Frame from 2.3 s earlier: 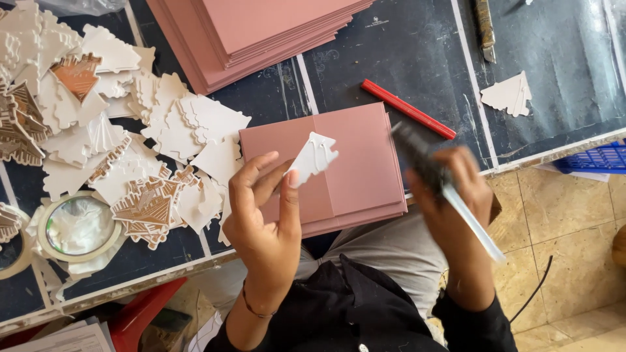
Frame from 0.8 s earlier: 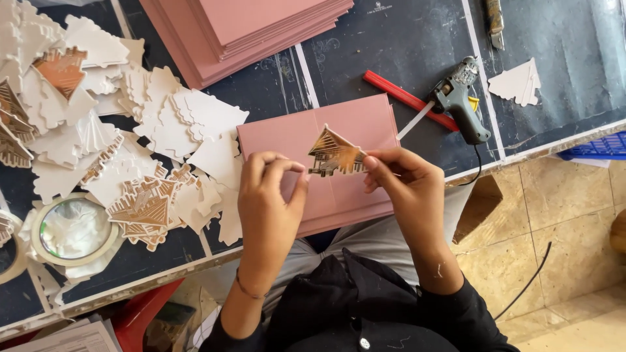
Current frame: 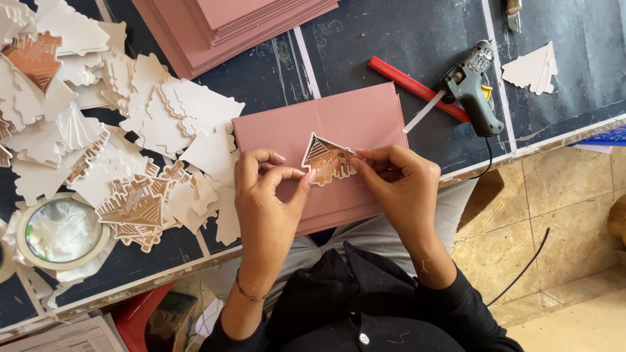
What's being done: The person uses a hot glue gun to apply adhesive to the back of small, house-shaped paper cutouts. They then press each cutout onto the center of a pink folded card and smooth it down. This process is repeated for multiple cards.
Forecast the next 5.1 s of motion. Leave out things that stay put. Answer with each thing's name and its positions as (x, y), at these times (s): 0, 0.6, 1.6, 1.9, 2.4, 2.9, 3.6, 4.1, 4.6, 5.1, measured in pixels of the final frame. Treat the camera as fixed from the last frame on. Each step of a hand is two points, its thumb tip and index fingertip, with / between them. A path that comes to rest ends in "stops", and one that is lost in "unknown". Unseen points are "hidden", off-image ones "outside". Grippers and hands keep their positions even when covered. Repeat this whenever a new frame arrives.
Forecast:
black hot glue gun: (471, 88) (471, 88) (471, 88) (471, 88) (468, 86) (542, 96) (521, 154) (520, 156) (411, 242) (427, 233)
house-shaped foil paper cutout: (132, 205) (132, 205) (132, 205) (132, 205) (132, 205) (132, 205) (132, 205) (138, 205) (300, 191) (350, 210)
pink folded card: (254, 10) (254, 10) (254, 10) (254, 10) (254, 10) outside (339, 169) stops
left hand: (312, 173)/(298, 181) (314, 173)/(300, 182) (389, 151)/(353, 73) outside unknown
right hand: (353, 162)/(360, 152) (352, 161)/(360, 153) (517, 106)/(525, 95) (465, 115)/(488, 82) (466, 111)/(484, 84) (524, 122)/(526, 99) (532, 177)/(520, 137) (521, 190)/(492, 165) (390, 259)/(394, 233) (401, 243)/(423, 227)

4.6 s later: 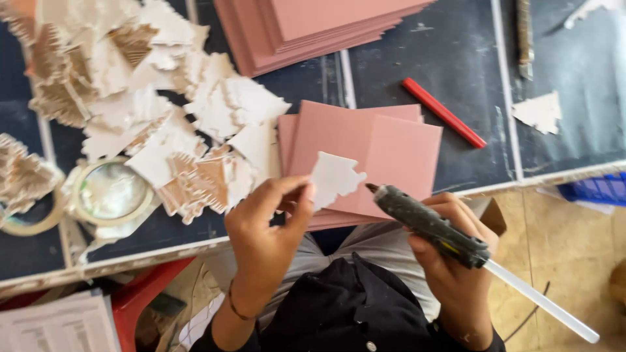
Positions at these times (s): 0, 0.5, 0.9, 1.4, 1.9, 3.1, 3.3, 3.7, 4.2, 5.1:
black hot glue gun: (430, 225) (443, 221) (430, 225) (446, 211) (465, 158) (485, 121) stops
house-shaped foil paper cutout: (335, 177) (378, 194) (372, 170) (378, 182) (355, 154) (391, 139) (363, 159) (354, 175) (349, 176) (348, 177)
pink folded card: (366, 159) (366, 159) (366, 159) (366, 159) (366, 159) (351, 174) (344, 169) (343, 174) stops
left hand: (311, 188)/(308, 179) (367, 200)/(365, 191) (351, 181)/(351, 174) (364, 190)/(360, 181) (332, 164)/(333, 155) (347, 187)/(356, 156) (344, 188)/(335, 162) (339, 186)/(325, 191) (338, 186)/(322, 196) (336, 187)/(322, 198)
right hand: (411, 237)/(413, 223) (421, 227)/(438, 221) (409, 224)/(431, 230) (425, 208)/(443, 215) (448, 171)/(478, 165) (420, 155)/(427, 143) (389, 168)/(394, 158) (378, 174)/(381, 166) (370, 174)/(375, 165) (369, 175)/(375, 167)

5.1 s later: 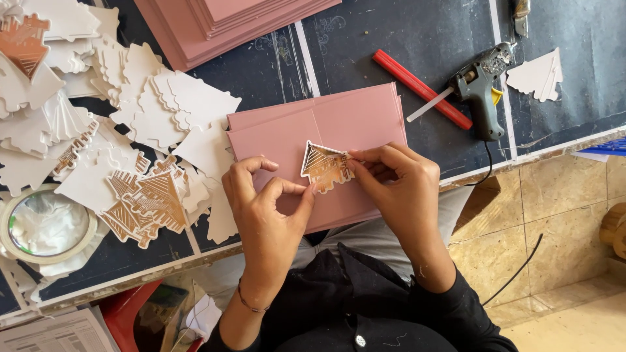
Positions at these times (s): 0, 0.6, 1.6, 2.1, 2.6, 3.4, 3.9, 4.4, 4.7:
black hot glue gun: (480, 88) (480, 88) (484, 86) (483, 80) (502, 85) (533, 167) (526, 178) (529, 193) (447, 215)
house-shaped foil paper cutout: (153, 199) (153, 199) (153, 199) (153, 199) (153, 199) (153, 199) (158, 201) (114, 209) (270, 174)
pink folded card: (254, 7) (254, 7) (254, 7) outside outside (322, 153) stops
left hand: (312, 183)/(297, 198) (314, 190)/(291, 202) outside outside outside (181, 218)/(163, 204) (182, 228)/(133, 203) (79, 247)/(77, 239) (233, 207)/(226, 196)
right hand: (350, 165)/(355, 155) (348, 164)/(355, 157) (473, 109)/(502, 79) (468, 107)/(498, 80) (486, 104)/(508, 91) (563, 144)/(552, 124) (562, 154)/(538, 130) (567, 198)/(528, 155) (429, 233)/(451, 179)

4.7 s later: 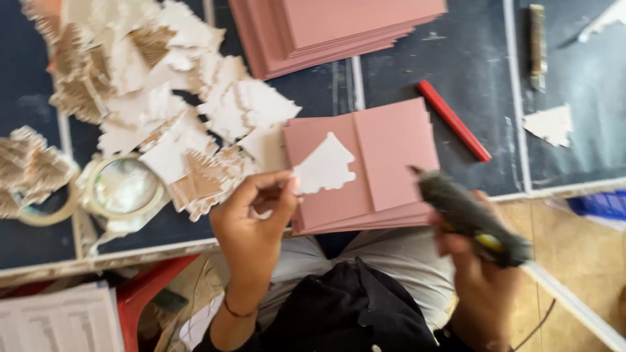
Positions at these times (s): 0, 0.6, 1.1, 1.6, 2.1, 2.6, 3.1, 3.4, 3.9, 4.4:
black hot glue gun: (469, 217) (448, 213) (440, 226) (465, 213) (445, 222) (498, 131) stops
house-shaped foil paper cutout: (324, 166) (379, 185) (378, 170) (386, 179) (378, 164) (366, 150) (393, 153) (405, 136) (425, 131) (402, 141)
left hand: (295, 184)/(290, 176) (349, 204)/(343, 200) (343, 196)/(333, 189) (353, 202)/(345, 194) (342, 189)/(333, 183) (340, 179)/(332, 174) (374, 183)/(368, 186) (402, 188)/(399, 177) (350, 140)/(338, 124) (351, 126)/(338, 126)
right hand: (452, 233)/(472, 194) (431, 219)/(434, 215) (422, 232)/(439, 235) (444, 216)/(455, 225) (428, 225)/(449, 237) (481, 152)/(511, 135) (371, 199)/(389, 186) (413, 182)/(416, 177) (443, 156)/(450, 156) (423, 165)/(424, 162)

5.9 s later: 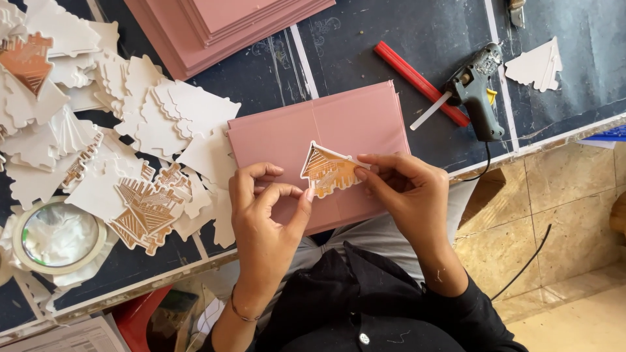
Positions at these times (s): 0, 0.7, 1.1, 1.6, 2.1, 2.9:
house-shaped foil paper cutout: (330, 170) (328, 170) (349, 161) (353, 174) (351, 178) (357, 156)
left hand: (312, 189)/(298, 202) (311, 190)/(299, 200) (350, 199)/(327, 186) (347, 205)/(327, 193) (342, 209)/(335, 204) (382, 261)/(347, 267)
right hand: (357, 172)/(363, 159) (354, 172)/(360, 159) (385, 177)/(392, 170) (388, 199)/(394, 190) (380, 209)/(389, 199) (392, 174)/(397, 163)

